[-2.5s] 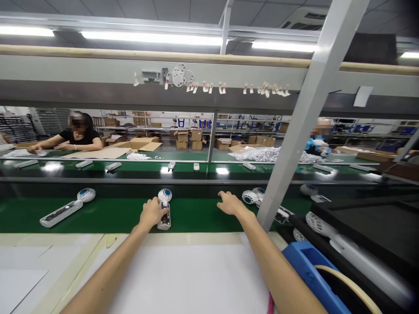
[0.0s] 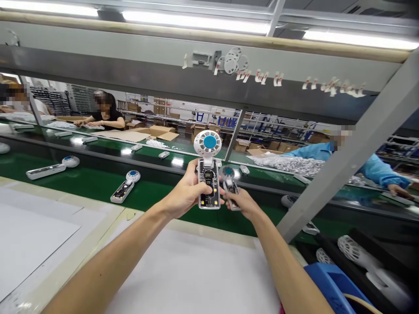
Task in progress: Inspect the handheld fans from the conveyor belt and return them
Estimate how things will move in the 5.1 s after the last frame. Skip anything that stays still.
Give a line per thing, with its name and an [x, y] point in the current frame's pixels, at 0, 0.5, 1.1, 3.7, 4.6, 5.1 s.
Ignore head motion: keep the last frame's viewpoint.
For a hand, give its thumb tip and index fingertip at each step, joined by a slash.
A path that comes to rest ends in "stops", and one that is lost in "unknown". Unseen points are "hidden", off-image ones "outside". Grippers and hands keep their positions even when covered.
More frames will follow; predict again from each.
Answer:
white handheld fan: [209, 171] [202, 151] hidden [210, 173] [178, 187] [162, 193]
white handheld fan: [230, 188] [250, 159] [248, 164] [266, 176] [231, 201] [223, 203]
left hand: [216, 188]/[209, 163] [204, 180]/[196, 146] [203, 186]/[221, 171] [204, 179]/[200, 168] [176, 187]/[170, 180] [202, 191]/[199, 192]
right hand: [224, 193]/[226, 194] [237, 176]/[251, 150] [239, 184]/[239, 157] [256, 174]/[262, 170] [232, 198]/[232, 196] [238, 188]/[236, 185]

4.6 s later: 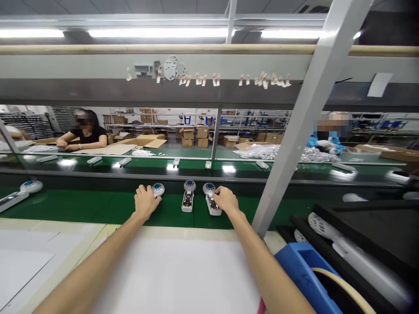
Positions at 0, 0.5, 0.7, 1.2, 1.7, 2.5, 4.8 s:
white handheld fan: [155, 194] outside stops
white handheld fan: [211, 199] [201, 202] stops
white handheld fan: [189, 196] [185, 195] [189, 182] [201, 169] [197, 183] [190, 190] [129, 202]
left hand: [159, 195]/[153, 188] [186, 193]/[183, 195] [185, 184]/[186, 186] [203, 196]/[201, 167] [205, 208]/[202, 178] [207, 213]/[199, 172] [162, 190]/[151, 177]
right hand: [214, 195]/[215, 194] [216, 185]/[215, 182] [215, 178]/[214, 176] [202, 160]/[204, 140] [203, 162]/[212, 131] [199, 163]/[206, 139] [217, 179]/[214, 177]

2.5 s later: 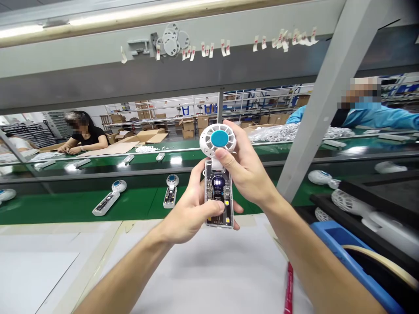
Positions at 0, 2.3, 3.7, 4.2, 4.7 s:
white handheld fan: [219, 177] [157, 197] [159, 184] [130, 199] [130, 199]
white handheld fan: hidden [279, 183] [245, 191] [219, 169] [210, 147]
left hand: [233, 201]/[214, 159] [178, 182]/[165, 169] [170, 186]/[170, 181] [173, 184]/[174, 179] [179, 187]/[180, 182]
right hand: [216, 148]/[219, 122] [229, 166]/[226, 165] [247, 195]/[250, 189] [222, 168]/[215, 169] [211, 162]/[216, 136]

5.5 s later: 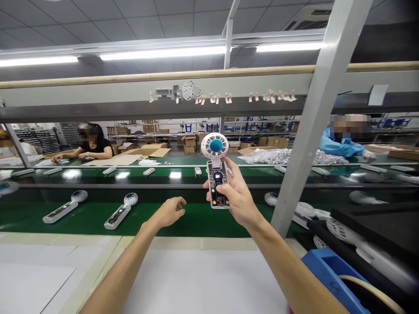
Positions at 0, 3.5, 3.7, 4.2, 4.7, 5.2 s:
white handheld fan: [217, 171] [167, 213] [166, 216] [149, 219] [138, 219] [138, 219]
white handheld fan: hidden [208, 211] [208, 211] [208, 211] [187, 210] [198, 191]
white handheld fan: hidden [239, 214] [236, 212] [229, 207] [234, 180] [248, 163]
left hand: [184, 210]/[186, 206] [177, 211]/[174, 209] [174, 213]/[169, 211] [162, 209]/[156, 206] [195, 211]/[185, 215] [203, 191]/[203, 191]
right hand: [215, 184]/[220, 157] [237, 220]/[236, 208] unknown

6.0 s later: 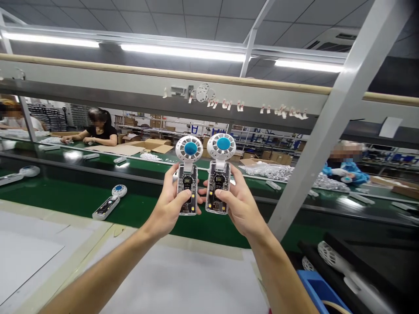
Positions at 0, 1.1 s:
white handheld fan: [188, 175] [166, 163]
left hand: [195, 187]/[181, 164] [180, 182]/[166, 150]

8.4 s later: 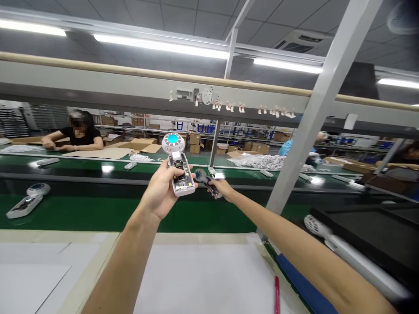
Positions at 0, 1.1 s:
white handheld fan: [179, 165] [201, 167]
left hand: [185, 172]/[181, 157] [214, 184]/[196, 156]

